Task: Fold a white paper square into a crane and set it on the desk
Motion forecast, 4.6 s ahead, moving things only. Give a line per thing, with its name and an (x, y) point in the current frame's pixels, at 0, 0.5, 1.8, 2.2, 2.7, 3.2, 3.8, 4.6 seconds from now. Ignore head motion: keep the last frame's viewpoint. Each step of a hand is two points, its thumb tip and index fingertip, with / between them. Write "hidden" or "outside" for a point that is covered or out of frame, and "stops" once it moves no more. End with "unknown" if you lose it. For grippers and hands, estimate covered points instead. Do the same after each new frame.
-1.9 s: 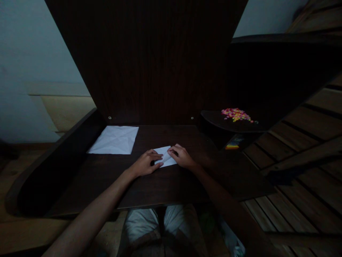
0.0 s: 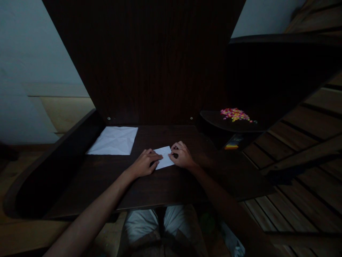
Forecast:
left hand: (159, 162)/(165, 159) (159, 162)/(163, 157) (160, 163)/(161, 151) stops
right hand: (168, 155)/(171, 157) (164, 159)/(165, 160) (161, 163)/(160, 153) stops

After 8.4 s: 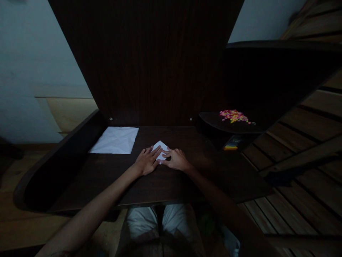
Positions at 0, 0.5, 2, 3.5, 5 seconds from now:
left hand: (160, 160)/(164, 149) (162, 166)/(164, 150) (161, 156)/(164, 149) (153, 156)/(162, 154) (155, 151)/(155, 151)
right hand: (161, 161)/(161, 156) (163, 161)/(161, 157) (158, 171)/(159, 165) (166, 157)/(162, 153) (168, 147)/(167, 142)

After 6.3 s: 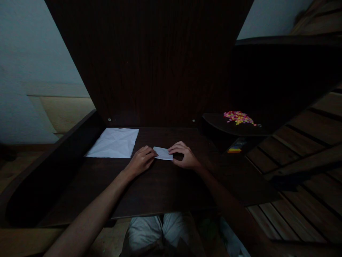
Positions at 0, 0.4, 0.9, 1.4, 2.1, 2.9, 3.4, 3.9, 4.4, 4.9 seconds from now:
left hand: (155, 158)/(159, 158) (160, 165)/(160, 163) (160, 163)/(165, 156) (157, 166)/(167, 165) (164, 166)/(169, 162) (157, 161)/(162, 156) (158, 159)/(152, 150) (155, 157)/(158, 155) (156, 159)/(162, 159) (161, 162)/(163, 163)
right hand: (171, 159)/(168, 156) (168, 164)/(168, 163) (169, 157)/(169, 151) (169, 155)/(169, 155) (167, 160)/(164, 155) (160, 173)/(165, 154) (167, 160)/(165, 160) (168, 158)/(164, 147) (164, 164)/(161, 155) (168, 157)/(164, 154)

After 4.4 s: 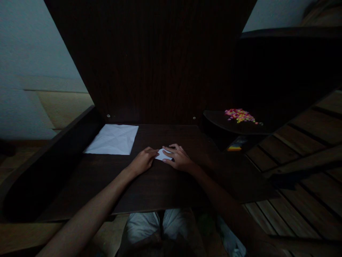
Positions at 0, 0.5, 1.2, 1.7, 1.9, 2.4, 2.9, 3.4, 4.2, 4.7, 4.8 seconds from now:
folded white origami paper: (164, 154) (162, 154) (162, 154) (162, 154) (162, 154) (162, 155) (162, 155) (162, 155) (162, 160) (161, 163) (161, 163)
left hand: (155, 156)/(161, 156) (160, 160)/(163, 160) (158, 161)/(163, 153) (159, 162)/(163, 152) (159, 165)/(163, 154) (160, 164)/(164, 152) (162, 164)/(164, 151) (163, 166)/(164, 151) (161, 159)/(159, 144) (158, 157)/(160, 147) (157, 157)/(162, 153)
right hand: (164, 161)/(161, 152) (168, 155)/(163, 151) (163, 161)/(162, 152) (163, 161)/(162, 151) (164, 162)/(161, 151) (163, 163)/(160, 151) (163, 163)/(161, 151) (164, 159)/(160, 151) stops

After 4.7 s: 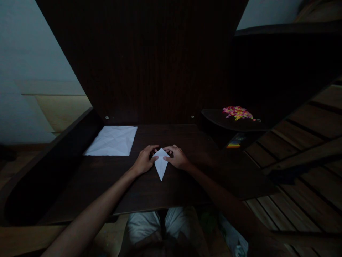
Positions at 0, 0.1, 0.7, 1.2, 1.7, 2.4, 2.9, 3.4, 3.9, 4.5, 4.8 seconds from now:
folded white origami paper: (161, 162) (161, 163) (157, 168) (162, 161) (162, 164) (163, 166) (164, 161) (163, 158) (162, 161) stops
left hand: (157, 157)/(160, 147) (157, 156)/(162, 153) (157, 159)/(160, 161) (158, 153)/(158, 153) (161, 155)/(162, 152) (161, 154)/(163, 152) (156, 146)/(162, 147) (163, 156)/(161, 150) (161, 155)/(161, 150) (161, 153)/(161, 153) (160, 152)/(161, 153)
right hand: (165, 158)/(162, 151) (165, 157)/(163, 155) (164, 169)/(163, 165) (165, 153)/(162, 151) (162, 153)/(162, 152) (162, 153)/(163, 153) (165, 149)/(167, 150) (162, 155)/(163, 148) (167, 150)/(160, 154) (164, 151)/(162, 149) (163, 152)/(164, 155)

